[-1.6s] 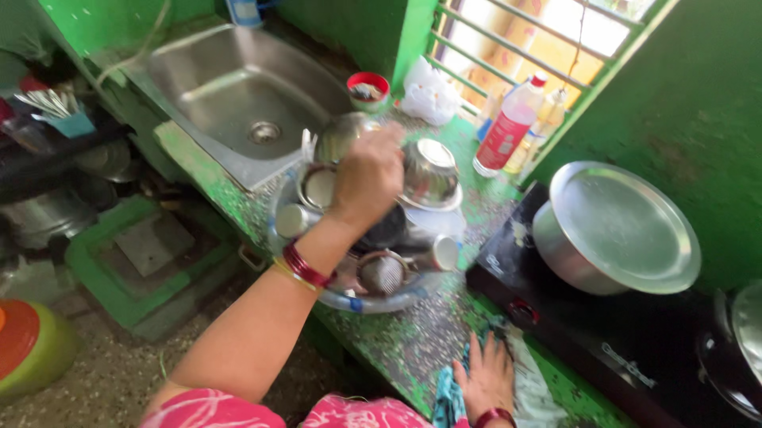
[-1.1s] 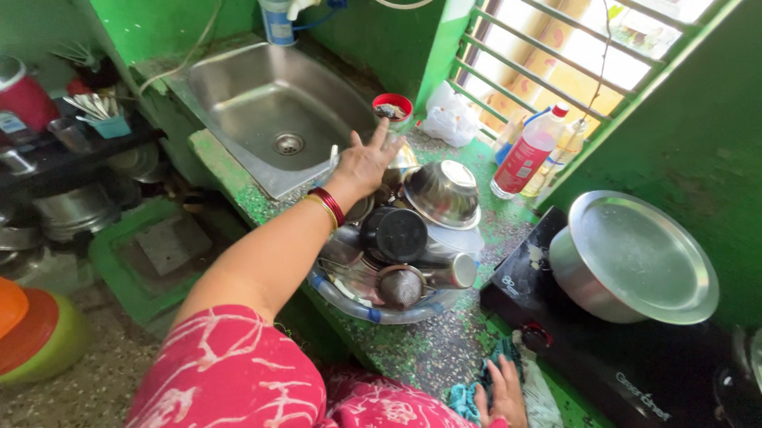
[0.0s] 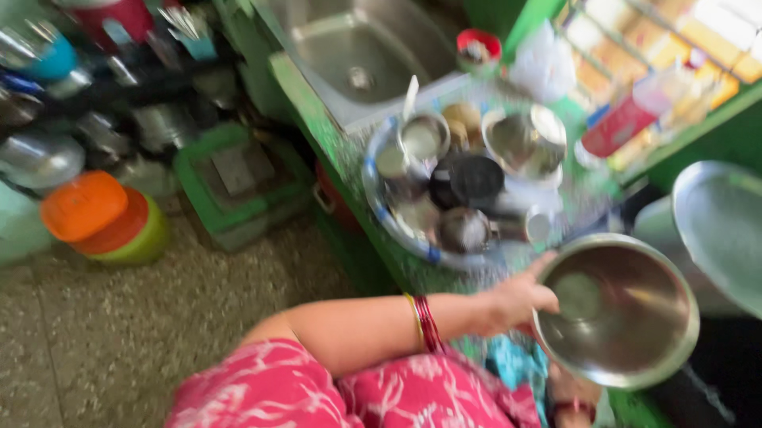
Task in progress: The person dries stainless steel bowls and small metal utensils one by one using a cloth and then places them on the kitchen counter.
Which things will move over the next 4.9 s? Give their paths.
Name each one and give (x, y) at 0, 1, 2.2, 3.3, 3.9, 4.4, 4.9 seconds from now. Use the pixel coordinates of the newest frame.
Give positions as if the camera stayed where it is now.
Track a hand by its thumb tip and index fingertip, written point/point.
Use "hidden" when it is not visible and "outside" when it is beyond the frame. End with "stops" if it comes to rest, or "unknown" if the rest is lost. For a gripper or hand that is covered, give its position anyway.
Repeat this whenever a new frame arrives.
stainless steel bowl: (616, 311) (520, 315) (525, 303) (541, 345) (506, 334) (513, 329) (526, 347)
teal patterned cloth: (519, 369) (523, 356) (546, 364) (575, 380) (656, 406) (548, 379) (574, 389)
left hand: (558, 307)/(568, 262) (497, 297)/(499, 271) (511, 294)/(498, 261) (530, 328)/(523, 303) (493, 307)/(487, 288) (500, 323)/(503, 300) (520, 337)/(533, 318)
right hand: (553, 351)/(556, 334) (469, 339)/(473, 304) (465, 351)/(476, 338) (522, 411)/(522, 394) outside (461, 378)/(456, 360) (480, 380)/(483, 352)

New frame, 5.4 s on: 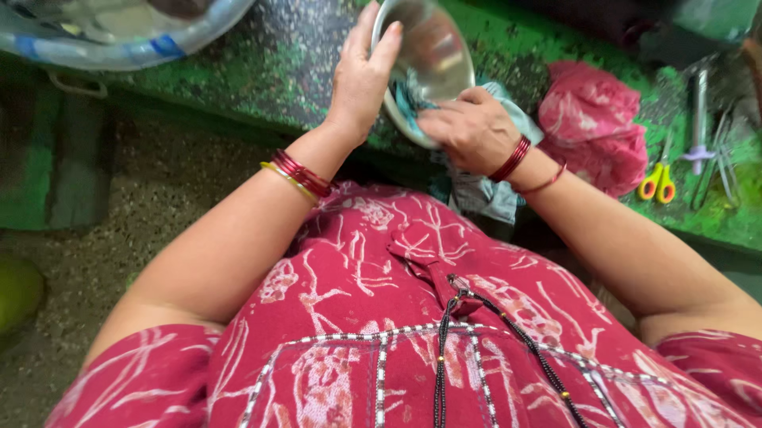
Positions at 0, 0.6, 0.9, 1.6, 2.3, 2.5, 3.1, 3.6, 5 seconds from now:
stainless steel bowl: (425, 65) (421, 49) (414, 64) (421, 56) (410, 27) (422, 34) (415, 73) (416, 36) (427, 80)
teal patterned cloth: (479, 157) (442, 164) (425, 133) (407, 163) (414, 140) (401, 160) (405, 148) (402, 156) (404, 163)
left hand: (397, 36)/(382, 8) (408, 53)/(348, 5) (381, 54)/(379, 38) (392, 53)/(371, 17) (385, 48)/(347, 10) (386, 42)/(356, 0) (386, 70)/(380, 34) (389, 58)/(353, 20) (383, 68)/(384, 45)
right hand: (443, 141)/(417, 123) (417, 127)/(406, 114) (434, 125)/(408, 113) (402, 149)/(386, 123) (429, 112)/(409, 95) (393, 129)/(383, 108) (428, 143)/(408, 130) (418, 127)/(404, 113) (393, 135)/(386, 118)

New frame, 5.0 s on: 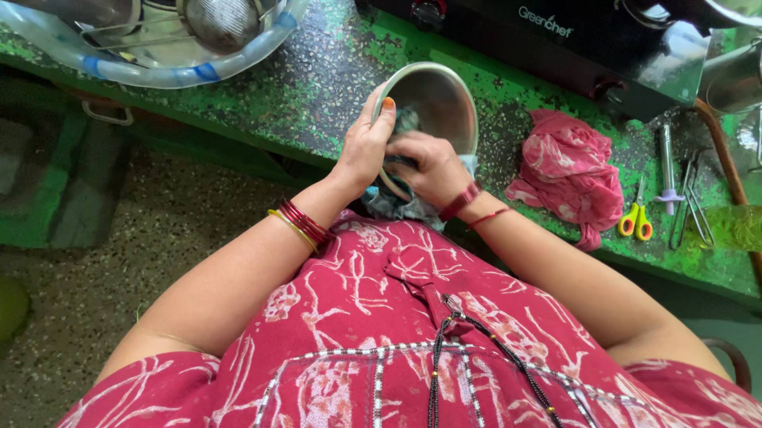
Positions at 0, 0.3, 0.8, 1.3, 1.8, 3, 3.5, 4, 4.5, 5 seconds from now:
stainless steel bowl: (429, 117) (421, 111) (423, 82) (425, 73) (427, 77) (413, 110) (417, 117) (411, 104) (412, 78) (417, 81)
teal patterned cloth: (405, 190) (419, 185) (409, 175) (408, 178) (402, 201) (405, 177) (401, 178) (416, 171) (411, 176) (399, 187)
left hand: (389, 104)/(390, 84) (388, 106)/(385, 77) (400, 81)/(369, 58) (402, 80)/(364, 48) (415, 101)/(363, 56) (391, 97)/(389, 69) (397, 113)/(390, 83) (384, 100)/(354, 71) (390, 95)/(346, 59) (382, 88)/(354, 49)
right hand: (396, 165)/(389, 149) (411, 156)/(404, 145) (424, 159)/(415, 143) (428, 160)/(417, 144) (401, 156)/(401, 137) (428, 166)/(412, 149) (430, 177)/(414, 162) (439, 156)/(426, 142) (421, 154)/(411, 136) (400, 171)/(394, 143)

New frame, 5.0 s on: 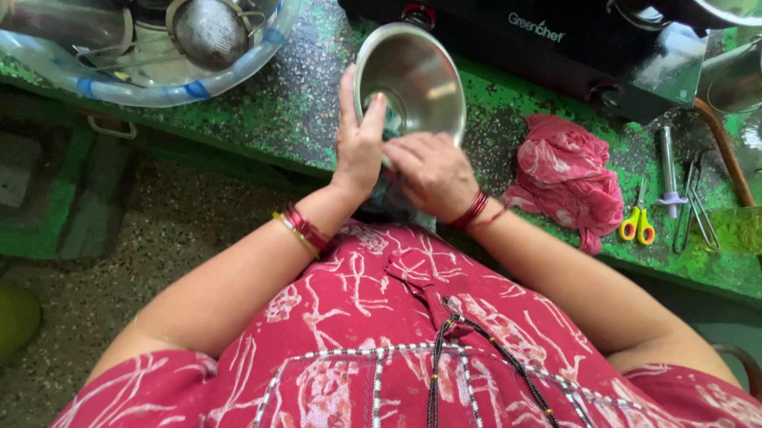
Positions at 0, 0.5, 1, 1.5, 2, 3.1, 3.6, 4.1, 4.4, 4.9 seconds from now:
stainless steel bowl: (411, 86) (404, 124) (425, 102) (426, 106) (417, 90) (410, 114) (407, 110) (419, 126) (462, 144) (406, 129)
teal patterned cloth: (395, 190) (435, 168) (409, 194) (422, 206) (411, 196) (385, 207) (405, 203) (404, 189) (481, 201) (410, 159)
left hand: (377, 93)/(349, 56) (377, 105)/(375, 71) (399, 118)/(397, 79) (390, 108)/(392, 77) (383, 106)/(383, 74) (372, 100)/(370, 70) (377, 107)/(375, 78) (375, 93)/(360, 89) (420, 116)/(417, 135) (389, 61)/(409, 109)
right hand: (397, 174)/(389, 147) (439, 141)/(434, 112) (406, 143)/(397, 122) (383, 153)/(381, 143) (388, 124)/(387, 103) (377, 175)/(360, 147) (391, 163)/(365, 136) (429, 188)/(434, 168) (536, 117)/(528, 123) (411, 129)/(422, 102)

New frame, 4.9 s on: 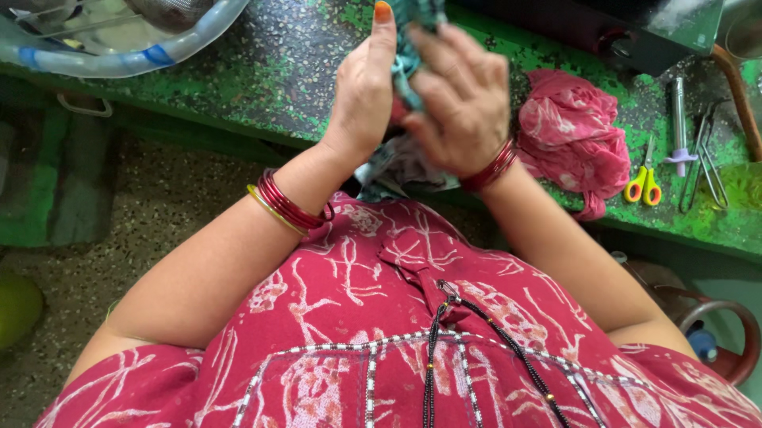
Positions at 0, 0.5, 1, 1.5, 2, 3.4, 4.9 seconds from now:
stainless steel bowl: (402, 97) (411, 84) (409, 75) (411, 49) (398, 43) (391, 52) (382, 48)
teal patterned cloth: (407, 131) (411, 138) (413, 137) (393, 111) (417, 146) (414, 148) (428, 124)
left hand: (381, 19)/(406, 75) (390, 32)/(391, 87) (379, 27)/(410, 71) (335, 40)/(376, 29) (307, 5)/(349, 19) (310, 17)/(354, 19) (311, 33)/(358, 25)
right hand: (409, 97)/(420, 65) (446, 64)/(454, 62) (447, 55)/(441, 42) (389, 114)/(381, 93) (441, 108)/(460, 61) (449, 95)/(464, 47) (415, 109)/(426, 68)

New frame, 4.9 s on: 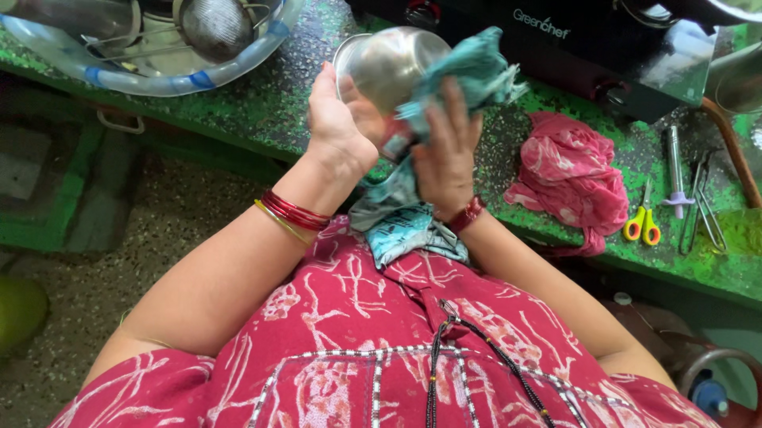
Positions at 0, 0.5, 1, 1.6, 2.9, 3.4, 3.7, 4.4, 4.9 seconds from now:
stainless steel bowl: (388, 78) (414, 82) (399, 100) (388, 124) (371, 54) (419, 75) (422, 94) (419, 86) (422, 108)
teal patterned cloth: (429, 149) (439, 177) (414, 166) (408, 183) (419, 109) (480, 218) (484, 212) (441, 177) (431, 183)
left hand: (324, 63)/(367, 57) (339, 57)/(381, 59) (375, 59)/(405, 74) (355, 72)/(378, 84) (327, 48)/(368, 51) (357, 47)/(388, 54) (337, 66)/(369, 66) (405, 109)/(375, 70) (402, 101)/(380, 65)
right hand: (417, 135)/(428, 98) (486, 56)/(454, 33) (423, 88)/(410, 48) (405, 123)/(387, 92) (395, 130)/(392, 86) (469, 99)/(449, 83) (482, 116)/(461, 103) (427, 146)/(404, 132) (421, 161)/(400, 146)

